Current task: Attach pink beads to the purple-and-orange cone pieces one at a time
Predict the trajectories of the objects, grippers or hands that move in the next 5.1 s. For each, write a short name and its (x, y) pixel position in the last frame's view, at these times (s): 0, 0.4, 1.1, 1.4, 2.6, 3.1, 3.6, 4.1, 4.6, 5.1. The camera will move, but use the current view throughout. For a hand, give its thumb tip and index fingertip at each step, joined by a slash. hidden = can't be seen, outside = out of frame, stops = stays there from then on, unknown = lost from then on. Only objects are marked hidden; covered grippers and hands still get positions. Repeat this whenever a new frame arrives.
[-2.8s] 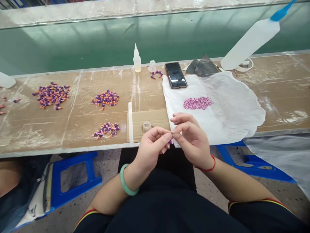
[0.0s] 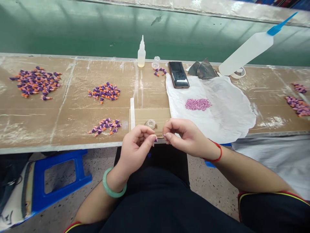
purple-and-orange cone piece: (156, 139) (144, 137) (143, 134) (147, 138) (158, 142) (160, 139) (108, 121) hidden hidden hidden
purple-and-orange cone piece: hidden hidden hidden hidden hidden hidden hidden hidden (103, 92) (143, 125)
tiny pink bead: hidden hidden hidden (152, 136) (161, 141) hidden hidden hidden hidden hidden
left hand: (155, 135)/(153, 138) (149, 140)/(145, 140) (147, 136)/(143, 135) (150, 141)/(145, 139) (163, 146)/(158, 145) (166, 145)/(160, 141) (110, 122)/(108, 123) (101, 102)/(103, 104) (104, 89)/(100, 95) (145, 126)/(140, 124)
right hand: (167, 135)/(168, 139) (160, 122)/(164, 122) (156, 125)/(162, 125) (154, 139)/(157, 140) (163, 142)/(168, 148) (170, 133)/(167, 139) (185, 116)/(180, 124) (193, 116)/(188, 123) (217, 112)/(212, 112) (198, 110)/(195, 111)

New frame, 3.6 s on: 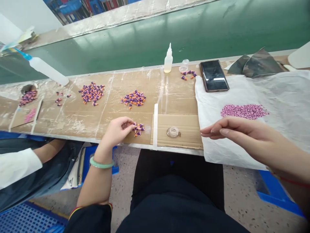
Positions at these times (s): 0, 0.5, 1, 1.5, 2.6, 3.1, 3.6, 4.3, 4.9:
purple-and-orange cone piece: hidden hidden (131, 100) (164, 132) (170, 144) (175, 148) hidden hidden hidden
left hand: (135, 125)/(134, 126) (130, 107)/(131, 108) (132, 98)/(129, 103) (166, 133)/(161, 131) (172, 141)/(168, 143) (174, 144)/(172, 147) (214, 140)/(215, 146) (215, 145)/(213, 151) (215, 147)/(211, 152)
right hand: (215, 128)/(209, 135) (228, 128)/(221, 135) (275, 125)/(265, 124) (242, 119)/(237, 120) (241, 118)/(239, 122) (239, 116)/(234, 122) (226, 135)/(222, 141) (223, 142)/(221, 151) (220, 148)/(223, 153)

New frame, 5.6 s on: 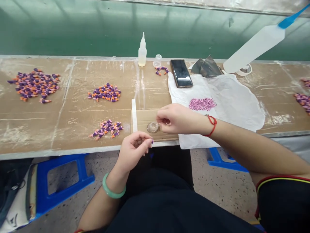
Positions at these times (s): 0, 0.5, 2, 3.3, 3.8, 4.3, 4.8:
purple-and-orange cone piece: (152, 140) (151, 141) (162, 146) (166, 145) (113, 127) hidden hidden
left hand: (152, 140)/(151, 143) (153, 141)/(150, 143) (167, 150)/(159, 147) (175, 151)/(167, 145) (118, 126)/(120, 125) (112, 102)/(115, 104) (119, 107)/(121, 110)
right hand: (164, 125)/(168, 125) (160, 123)/(163, 125) (167, 147)/(170, 151) (185, 131)/(183, 135) (191, 118)/(187, 125) (197, 118)/(191, 124) (214, 114)/(208, 118)

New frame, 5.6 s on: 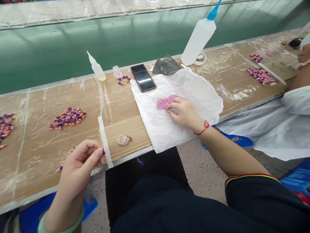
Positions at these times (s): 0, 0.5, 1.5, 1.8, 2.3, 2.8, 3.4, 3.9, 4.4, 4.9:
purple-and-orange cone piece: (103, 152) (109, 156) (113, 161) (117, 165) (122, 167) (125, 167) hidden hidden hidden (152, 165)
left hand: (102, 147)/(99, 154) (106, 153)/(106, 158) (110, 158)/(112, 164) (113, 162)/(116, 168) (119, 164)/(120, 169) (122, 164)/(123, 170) (152, 147)/(154, 152) (152, 151)/(154, 157) (153, 157)/(153, 162) (157, 157)/(150, 164)
right hand: (170, 110)/(167, 113) (168, 110)/(165, 113) (165, 112)/(165, 116) (169, 109)/(171, 112) (174, 112)/(172, 114) (171, 111)/(172, 115) (159, 139)/(161, 148) (159, 145)/(159, 155) (159, 154)/(162, 160) (158, 159)/(156, 164)

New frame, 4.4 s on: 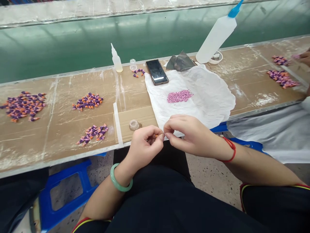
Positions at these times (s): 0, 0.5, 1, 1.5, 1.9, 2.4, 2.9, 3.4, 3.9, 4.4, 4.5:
purple-and-orange cone piece: hidden (161, 141) (153, 142) (145, 142) (139, 141) (129, 139) (118, 137) (128, 142) (131, 143) stops
tiny pink bead: hidden hidden (163, 136) (155, 132) (147, 133) (137, 133) (127, 134) (134, 140) (136, 142) stops
left hand: (163, 136)/(162, 141) (167, 134)/(159, 141) (161, 138)/(162, 145) (145, 139)/(145, 144) (133, 142)/(132, 145) (131, 141)/(131, 144) (120, 139)/(118, 138) (129, 145)/(127, 144) (133, 146)/(131, 144) stops
right hand: (168, 134)/(171, 139) (167, 137)/(165, 142) (168, 136)/(171, 142) (160, 131)/(163, 136) (140, 121)/(141, 122) (139, 120)/(142, 123) (127, 137)/(133, 136) (136, 142)/(141, 143) (138, 143)/(142, 146) (138, 143)/(143, 149) (138, 143)/(143, 149)

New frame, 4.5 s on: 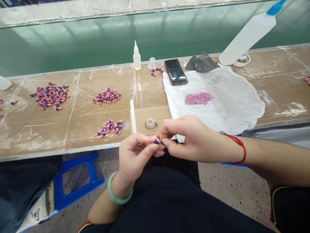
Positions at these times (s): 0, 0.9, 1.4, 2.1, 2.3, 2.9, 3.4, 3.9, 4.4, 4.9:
purple-and-orange cone piece: (156, 141) (148, 131) (112, 124) hidden hidden hidden hidden hidden hidden hidden
purple-and-orange cone piece: hidden hidden hidden hidden hidden (138, 107) (149, 124) (162, 143) (182, 133) (183, 136)
left hand: (161, 144)/(156, 142) (150, 132)/(150, 132) (113, 122)/(113, 120) (100, 103)/(98, 104) (100, 100)/(96, 100) (139, 109)/(134, 111) (151, 126)/(148, 125) (163, 138)/(160, 145) (185, 131)/(184, 118) (186, 131)/(186, 124)
right hand: (163, 141)/(169, 148) (178, 122)/(171, 125) (184, 112)/(181, 118) (190, 112)/(185, 118) (194, 112)/(188, 117) (199, 114)/(193, 118) (200, 107)/(198, 109) (192, 105)/(192, 109) (190, 111)/(193, 118) (187, 121)/(185, 123)

